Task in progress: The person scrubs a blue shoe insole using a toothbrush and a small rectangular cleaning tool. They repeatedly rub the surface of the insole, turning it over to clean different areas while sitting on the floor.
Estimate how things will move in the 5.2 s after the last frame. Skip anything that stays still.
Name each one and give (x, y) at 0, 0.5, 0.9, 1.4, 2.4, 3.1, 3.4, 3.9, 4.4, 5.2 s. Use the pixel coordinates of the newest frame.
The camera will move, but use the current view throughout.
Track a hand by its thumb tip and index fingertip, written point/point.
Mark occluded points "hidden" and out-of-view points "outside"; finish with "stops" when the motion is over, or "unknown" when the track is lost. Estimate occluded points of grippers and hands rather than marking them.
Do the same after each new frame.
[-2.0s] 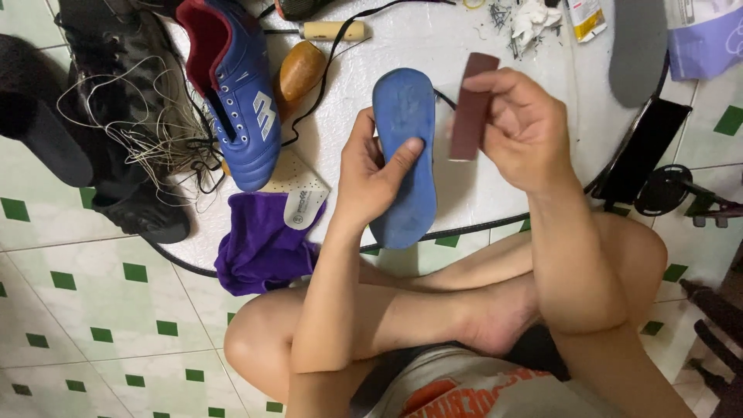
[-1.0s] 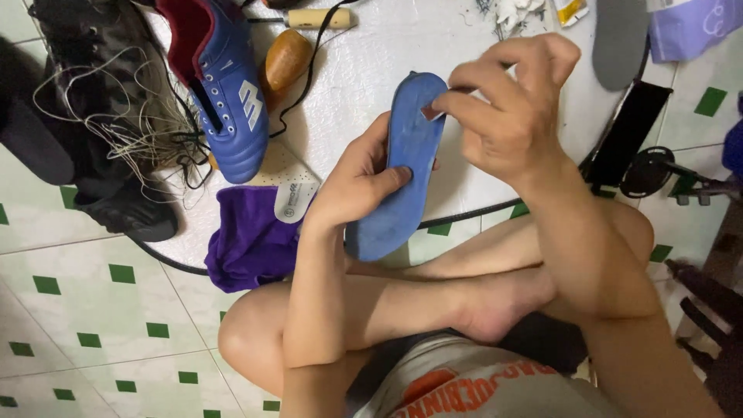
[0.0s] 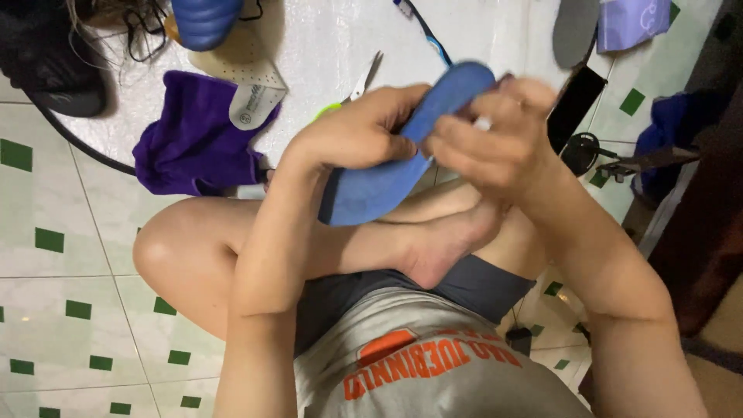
blue shoe insole: (406, 151) (415, 127) (411, 119) (422, 124) (416, 127) (412, 118) (408, 116) (401, 101) (403, 102) (396, 83)
reddish-brown rectangular sanding strip: (470, 109) (499, 60) (473, 79) (501, 43) hidden (470, 83) (473, 73) (461, 72) (459, 50) (455, 12)
left hand: (415, 149)/(439, 122) (412, 131)/(440, 104) (408, 129)/(445, 87) (417, 147)/(472, 75) (413, 151)/(468, 83) (405, 138)/(458, 81) (407, 139)/(458, 75) (402, 129)/(449, 63) (401, 124)/(443, 51) (395, 110)/(435, 41)
right hand: (458, 102)/(453, 116) (490, 72)/(463, 90) (449, 92)/(444, 108) (464, 69)/(462, 81) (472, 50)/(466, 74) (460, 98)/(450, 114) (453, 112)/(449, 110) (453, 62)/(469, 59) (442, 46)/(430, 40) (467, 26)/(441, 21)

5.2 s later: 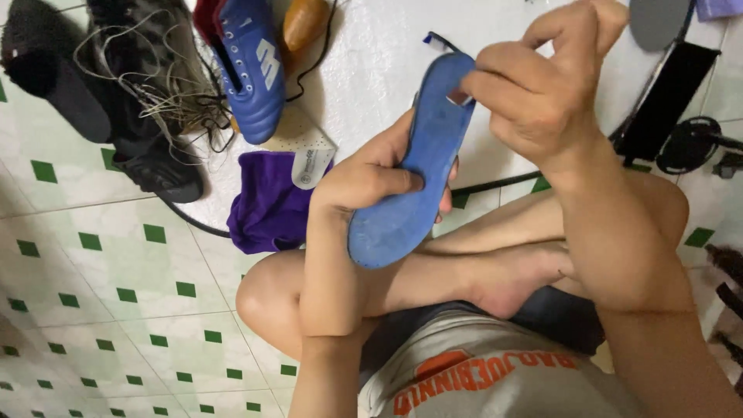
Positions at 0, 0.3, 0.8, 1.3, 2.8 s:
reddish-brown rectangular sanding strip: (467, 93) hidden hidden hidden (494, 112)
left hand: (422, 189)/(454, 113) (428, 192)/(455, 129) (421, 194)/(456, 130) (426, 195)/(457, 125) (414, 198)/(448, 127)
right hand: (478, 113)/(457, 96) (482, 72)/(475, 107) (431, 165)/(441, 169) (445, 151)/(439, 155) (468, 138)/(467, 156)

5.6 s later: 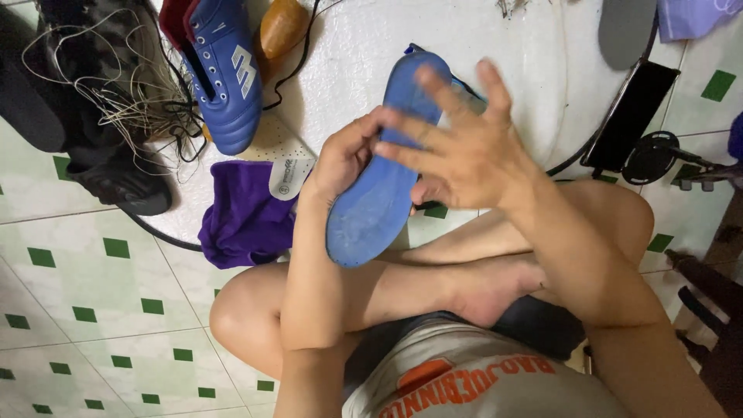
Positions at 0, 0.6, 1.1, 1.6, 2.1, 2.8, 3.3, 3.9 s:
blue shoe insole: (389, 160) (405, 157) (410, 139) (415, 136) (419, 143) (364, 125) (365, 133) (365, 148)
reddish-brown rectangular sanding strip: hidden hidden hidden hidden hidden (448, 89) (457, 70) (431, 69)
left hand: (382, 111)/(413, 133) (392, 116)/(432, 166) (387, 99)/(435, 136) (395, 93)/(446, 150) (442, 134)/(454, 129) (340, 74)/(409, 69) (356, 86)/(433, 90) (385, 93)/(409, 162)
right hand: (415, 198)/(378, 138) (417, 97)/(423, 51) (403, 108)/(419, 46) (434, 93)/(438, 25) (439, 67)/(438, 46) (445, 105)/(462, 74) (473, 73)/(455, 74) (435, 52)/(417, 73)

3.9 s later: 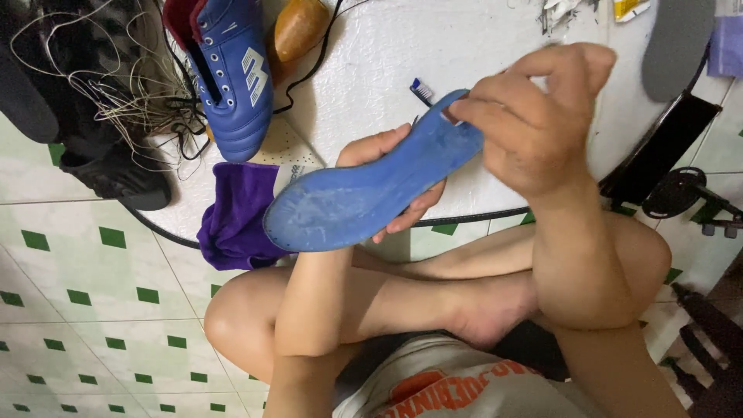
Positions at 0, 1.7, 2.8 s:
blue shoe insole: (383, 183) (391, 200) (390, 193)
reddish-brown rectangular sanding strip: (467, 110) (489, 101) (481, 111)
left hand: (411, 126)/(429, 202) (423, 162)/(464, 166) (419, 158)/(462, 136)
right hand: (474, 94)/(450, 110) (465, 176)/(453, 122) (556, 123)/(510, 152)

